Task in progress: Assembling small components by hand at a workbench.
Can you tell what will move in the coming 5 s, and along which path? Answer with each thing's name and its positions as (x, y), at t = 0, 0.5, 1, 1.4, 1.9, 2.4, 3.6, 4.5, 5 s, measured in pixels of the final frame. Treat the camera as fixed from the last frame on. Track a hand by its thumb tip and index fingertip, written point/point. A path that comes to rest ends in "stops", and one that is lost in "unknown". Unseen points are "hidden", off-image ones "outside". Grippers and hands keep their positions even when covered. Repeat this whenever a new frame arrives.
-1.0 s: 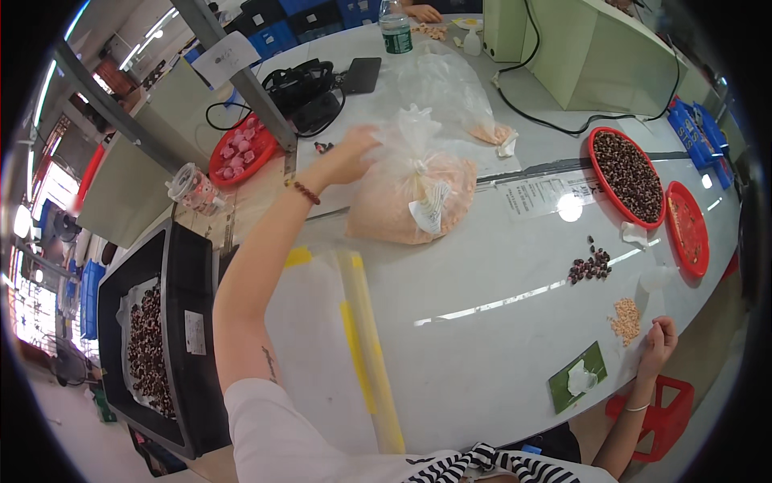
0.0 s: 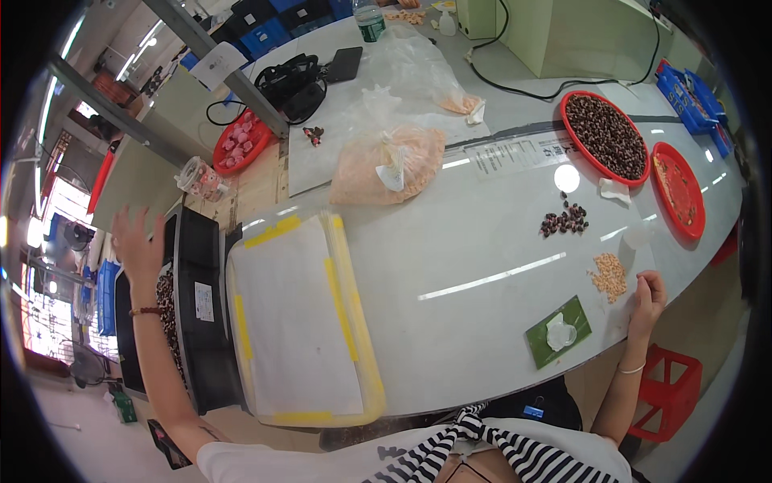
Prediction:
clear plastic bag of orange parts: (386, 163) (427, 115) (450, 95) (442, 98) stops
small pile of dark components: (564, 220) (564, 220) (564, 220) (564, 220) (572, 217) (599, 222) hidden hidden (612, 211)
small pile of orange parts: (608, 275) (608, 275) (608, 275) (608, 275) (608, 275) (599, 261) (631, 272) (642, 245) (650, 254)
left hand: (163, 216)/(149, 206) (416, 155)/(411, 97) (436, 137)/(419, 80) (397, 359)/(388, 299) (558, 237)/(560, 190) (589, 230)/(608, 221) (607, 225)/(612, 217) (617, 218)/(622, 210) (620, 196)/(620, 189)
right hand: (645, 281)/(643, 281) (640, 279)/(639, 278) (637, 277)/(636, 279) (637, 277)/(636, 277) (646, 282)/(645, 281) (597, 288)/(600, 255) (583, 318)/(595, 272) (614, 281)/(631, 243) (632, 293)/(638, 267)

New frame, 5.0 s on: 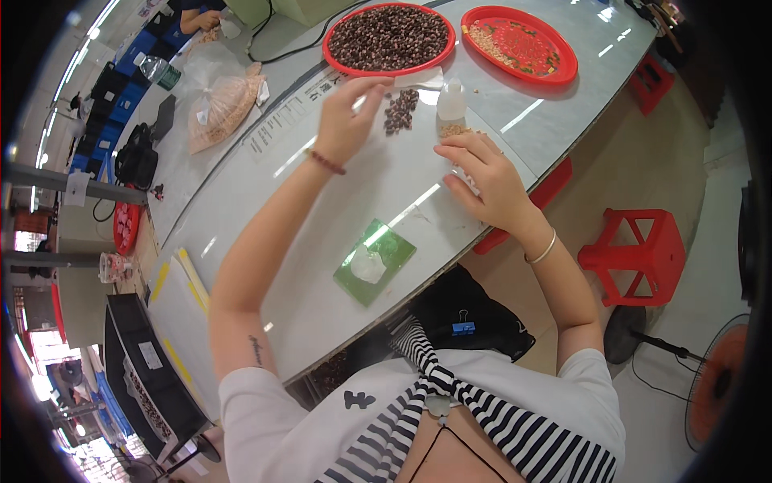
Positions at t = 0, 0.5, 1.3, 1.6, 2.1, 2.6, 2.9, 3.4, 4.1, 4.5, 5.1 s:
small pile of orange parts: (454, 132) (466, 153) stops
green pad with white cap: (374, 262) (372, 265) (482, 169) (531, 128) (523, 130) stops
left hand: (381, 94)/(387, 86) (228, 313)/(225, 298) (381, 307)/(378, 300) (371, 334)/(370, 328) (374, 327)/(368, 329) (272, 360)/(257, 356) (252, 381)/(235, 375) (243, 398)/(239, 401) (258, 397)/(254, 396) (393, 429)/(403, 419) (498, 448)/(498, 442)
right hand: (455, 185)/(443, 154) (412, 259)/(367, 221) (510, 190)/(517, 137) (546, 145)/(563, 114) (536, 145)/(554, 116) (537, 141)/(554, 119) (525, 173)/(527, 154) (523, 226)/(517, 220) (447, 251)/(449, 251) (438, 243)/(437, 242) (434, 244)/(431, 242)

